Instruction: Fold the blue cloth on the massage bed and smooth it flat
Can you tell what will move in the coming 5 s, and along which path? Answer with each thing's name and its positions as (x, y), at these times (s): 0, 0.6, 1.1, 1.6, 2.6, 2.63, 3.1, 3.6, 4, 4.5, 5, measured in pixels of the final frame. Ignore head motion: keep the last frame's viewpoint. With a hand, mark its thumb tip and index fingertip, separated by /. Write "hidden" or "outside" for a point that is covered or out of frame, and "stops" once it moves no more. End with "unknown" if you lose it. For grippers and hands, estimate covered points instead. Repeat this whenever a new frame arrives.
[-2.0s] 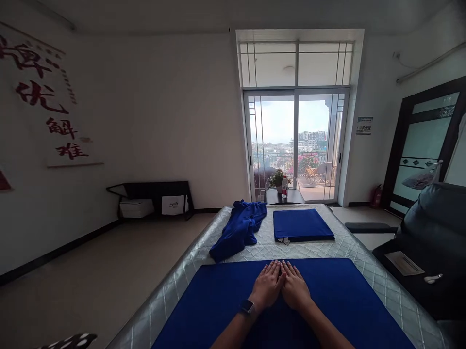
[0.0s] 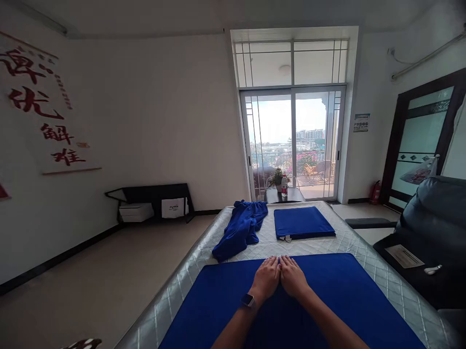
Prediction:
left hand: (279, 268)/(279, 261) (274, 270)/(274, 260) (215, 275)/(219, 265) (214, 275)/(218, 265) (284, 292)/(281, 274) (284, 292)/(281, 274) (209, 312)/(212, 292) (219, 317)/(222, 291) (287, 333)/(286, 299) (204, 344)/(209, 314) (187, 347)/(187, 316)
right hand: (282, 270)/(280, 258) (286, 268)/(287, 257) (341, 264)/(342, 254) (345, 264)/(347, 254) (282, 287)/(283, 271) (282, 287)/(283, 271) (349, 296)/(347, 278) (348, 303)/(346, 283) (284, 312)/(286, 290) (354, 329)/(349, 302) (393, 329)/(384, 306)

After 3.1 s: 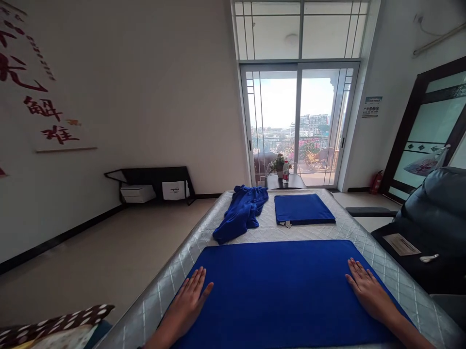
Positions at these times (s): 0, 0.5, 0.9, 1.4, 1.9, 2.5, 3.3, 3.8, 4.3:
left hand: (211, 288)/(213, 271) (220, 294)/(223, 271) (286, 311)/(286, 281) (206, 316)/(211, 291) (190, 318)/(190, 292) (284, 318)/(282, 283) unknown
right hand: (346, 279)/(345, 262) (345, 286)/(344, 268) (283, 293)/(286, 272) (350, 308)/(346, 285) (386, 310)/(379, 289) (285, 307)/(285, 282) (390, 318)/(381, 288) (288, 256)/(287, 244) (281, 258)/(280, 244)

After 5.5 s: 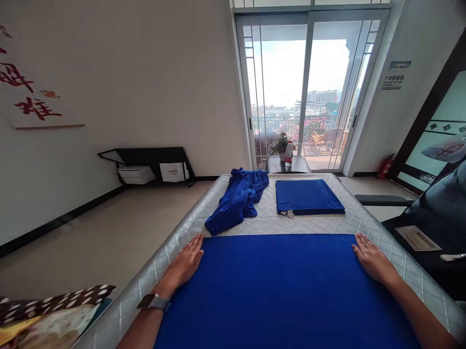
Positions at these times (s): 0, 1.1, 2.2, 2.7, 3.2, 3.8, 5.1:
left hand: (201, 250)/(203, 236) (276, 255)/(278, 240) (210, 248)/(214, 236) (208, 247)/(212, 233) (209, 245)/(210, 233) (275, 252)/(274, 238) (235, 252)/(235, 238)
right hand: (355, 250)/(355, 237) (286, 255)/(286, 240) (350, 251)/(349, 238) (354, 251)/(353, 238) (354, 248)/(354, 236) (277, 252)/(279, 237) (310, 252)/(311, 239)

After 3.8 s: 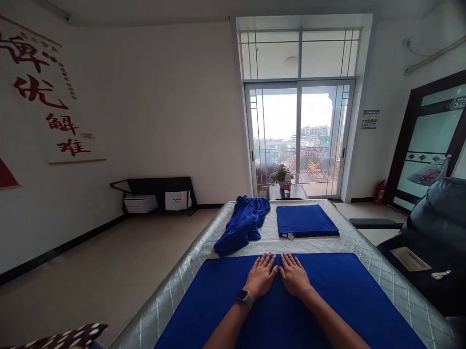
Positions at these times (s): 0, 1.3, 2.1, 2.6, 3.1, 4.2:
left hand: (277, 269)/(276, 257) (244, 268)/(242, 256) (276, 281)/(274, 265) unknown
right hand: (280, 267)/(281, 256) (307, 266)/(308, 255) (290, 280)/(292, 265) (356, 286)/(354, 270) (324, 285)/(323, 269) (379, 304)/(373, 282)

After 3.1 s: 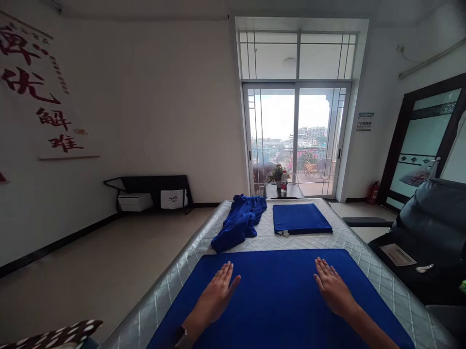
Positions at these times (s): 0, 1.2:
right hand: (316, 278)/(316, 263) (366, 294)/(362, 275)

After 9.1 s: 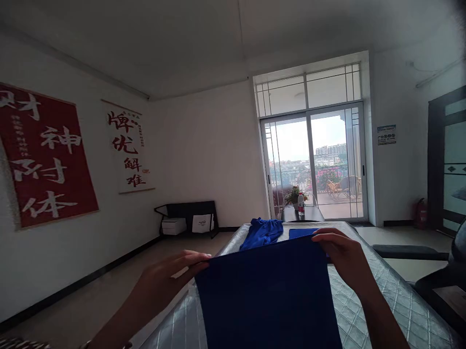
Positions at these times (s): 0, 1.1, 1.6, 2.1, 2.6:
blue rectangular cloth: (267, 301) (272, 298) (265, 300) (273, 303) (311, 291)
right hand: (318, 239)/(313, 241) (322, 239)/(321, 231) (319, 241)/(316, 233) (327, 237)/(329, 234) (346, 215)/(342, 211)

